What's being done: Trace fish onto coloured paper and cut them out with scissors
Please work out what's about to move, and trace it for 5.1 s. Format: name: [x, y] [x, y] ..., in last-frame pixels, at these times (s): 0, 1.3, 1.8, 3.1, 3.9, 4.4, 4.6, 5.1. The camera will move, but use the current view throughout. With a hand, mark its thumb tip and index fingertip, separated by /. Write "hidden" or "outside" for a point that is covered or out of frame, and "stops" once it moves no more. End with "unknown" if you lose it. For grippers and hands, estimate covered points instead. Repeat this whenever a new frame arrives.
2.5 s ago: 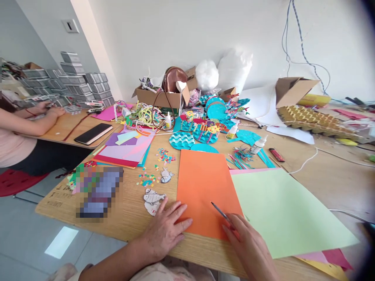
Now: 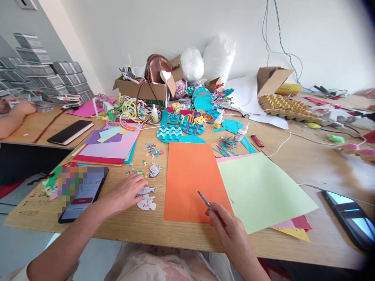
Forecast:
clear pen with black ends: [209, 205] [206, 206] [204, 205] [206, 202] [196, 208] [190, 206] [190, 205] [202, 196]
slim white paper fish template: [146, 190] [140, 186] [140, 181] [182, 206] [180, 211] stops
left hand: [138, 194]/[147, 188] [140, 188]/[147, 187] [137, 182]/[139, 184] [175, 205]/[181, 206] [166, 214]/[171, 215] [164, 216]/[170, 215] [165, 212]/[173, 214] [170, 213]/[173, 217]
right hand: [211, 210]/[205, 210] [208, 211]/[202, 212] [208, 212]/[202, 213] [197, 203]/[197, 203] [195, 211]/[191, 215] [194, 210]/[190, 212] [195, 211]/[191, 215] [201, 200]/[196, 199]

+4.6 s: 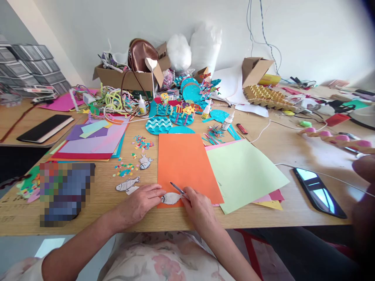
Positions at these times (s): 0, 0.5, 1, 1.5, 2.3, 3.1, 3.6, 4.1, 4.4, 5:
clear pen with black ends: [182, 192] [192, 182] [211, 184] [206, 194] [200, 198] [194, 205] [202, 200] [209, 203] [200, 209] [195, 213]
left hand: [158, 201]/[166, 202] [162, 201]/[166, 204] [165, 202]/[172, 202] [166, 202]/[172, 201] [167, 202]/[173, 202] [167, 201]/[174, 202] [168, 197]/[173, 203] [166, 196]/[173, 203] stops
right hand: [186, 196]/[183, 201] [191, 185]/[187, 186] [208, 179]/[205, 167] [193, 188]/[194, 188] [189, 191]/[183, 187] [185, 200]/[178, 199] [188, 202]/[185, 203] [189, 199]/[182, 202] [187, 201]/[182, 198] [186, 201]/[179, 199]

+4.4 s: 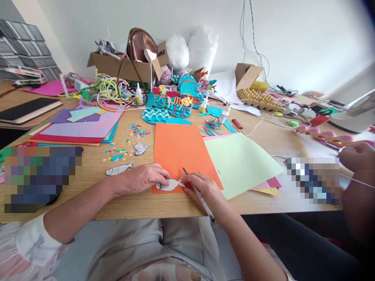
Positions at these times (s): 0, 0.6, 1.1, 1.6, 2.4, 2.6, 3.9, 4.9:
clear pen with black ends: [199, 194] [193, 199] [205, 198] [192, 186] [190, 186] [190, 187] [189, 186] [182, 186]
slim white paper fish template: [169, 185] [168, 185] [168, 186] [166, 186] [165, 186] [165, 186] [164, 186] [160, 186]
left hand: [163, 181]/[170, 190] [161, 181]/[169, 190] [162, 183]/[168, 189] [163, 183]/[165, 191] [163, 185]/[166, 191] [163, 185]/[165, 192] [163, 184]/[165, 191] [163, 182]/[160, 191]
right hand: [185, 186]/[180, 184] [184, 186]/[176, 185] [185, 186]/[177, 187] [177, 190]/[173, 193] [175, 191]/[173, 194] [174, 192]/[171, 194] [174, 191]/[170, 194] [166, 191]/[163, 194]

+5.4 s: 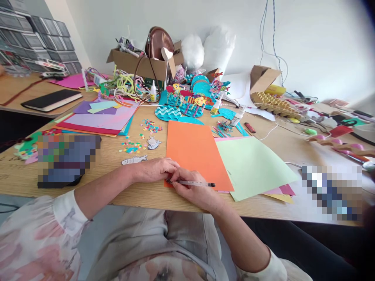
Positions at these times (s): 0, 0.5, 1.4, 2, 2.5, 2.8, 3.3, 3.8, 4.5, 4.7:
clear pen with black ends: [192, 183] [191, 183] [217, 183] [202, 187] [200, 188] [202, 179] [189, 171] [191, 172] [195, 176] [195, 176]
left hand: [175, 176]/[170, 184] [171, 174]/[173, 182] [171, 175]/[179, 177] [175, 189]/[181, 191] [175, 200]/[179, 188] [174, 200]/[179, 186] stops
right hand: [175, 184]/[172, 186] [175, 183]/[172, 185] [192, 175]/[190, 177] [187, 174]/[183, 174] [185, 175]/[181, 175] [183, 175]/[179, 175] [174, 178]/[173, 180] [175, 178]/[174, 180] [177, 177]/[176, 178] [177, 177]/[176, 178]

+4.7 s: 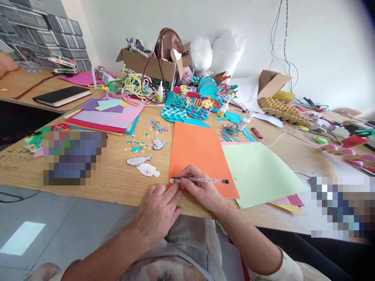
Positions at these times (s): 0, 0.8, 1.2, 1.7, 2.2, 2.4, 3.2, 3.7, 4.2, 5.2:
clear pen with black ends: [200, 180] [198, 177] [194, 176] [194, 176] [194, 175] [193, 175] [194, 173] [197, 172] [199, 172] [200, 173]
left hand: [178, 206]/[183, 188] [178, 205]/[184, 188] [178, 205]/[184, 189] [178, 205]/[184, 189] [177, 205]/[184, 190] [177, 205]/[184, 190] [176, 203]/[183, 188] [178, 200]/[184, 188] [181, 195]/[185, 189] [180, 196]/[185, 189]
right hand: [182, 180]/[181, 181] [180, 181]/[179, 182] [179, 181]/[176, 183] [179, 181]/[176, 183] [179, 181]/[177, 182] [179, 181]/[176, 183] [181, 179]/[180, 180] [185, 178]/[185, 178] [188, 176]/[188, 177] [188, 176]/[188, 177]

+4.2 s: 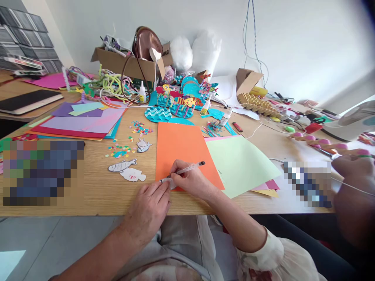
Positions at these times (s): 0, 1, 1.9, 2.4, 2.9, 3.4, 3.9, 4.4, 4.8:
clear pen with black ends: [185, 170] [185, 171] [188, 170] [187, 170] [188, 171] [189, 171] [196, 173] [200, 175] [200, 174]
right hand: [174, 176]/[173, 177] [174, 176]/[174, 177] [176, 176]/[176, 177] [177, 176]/[177, 177] [178, 176]/[177, 177] [179, 176]/[178, 177] [182, 178]/[182, 180] [187, 180]/[186, 182] [187, 180]/[187, 182]

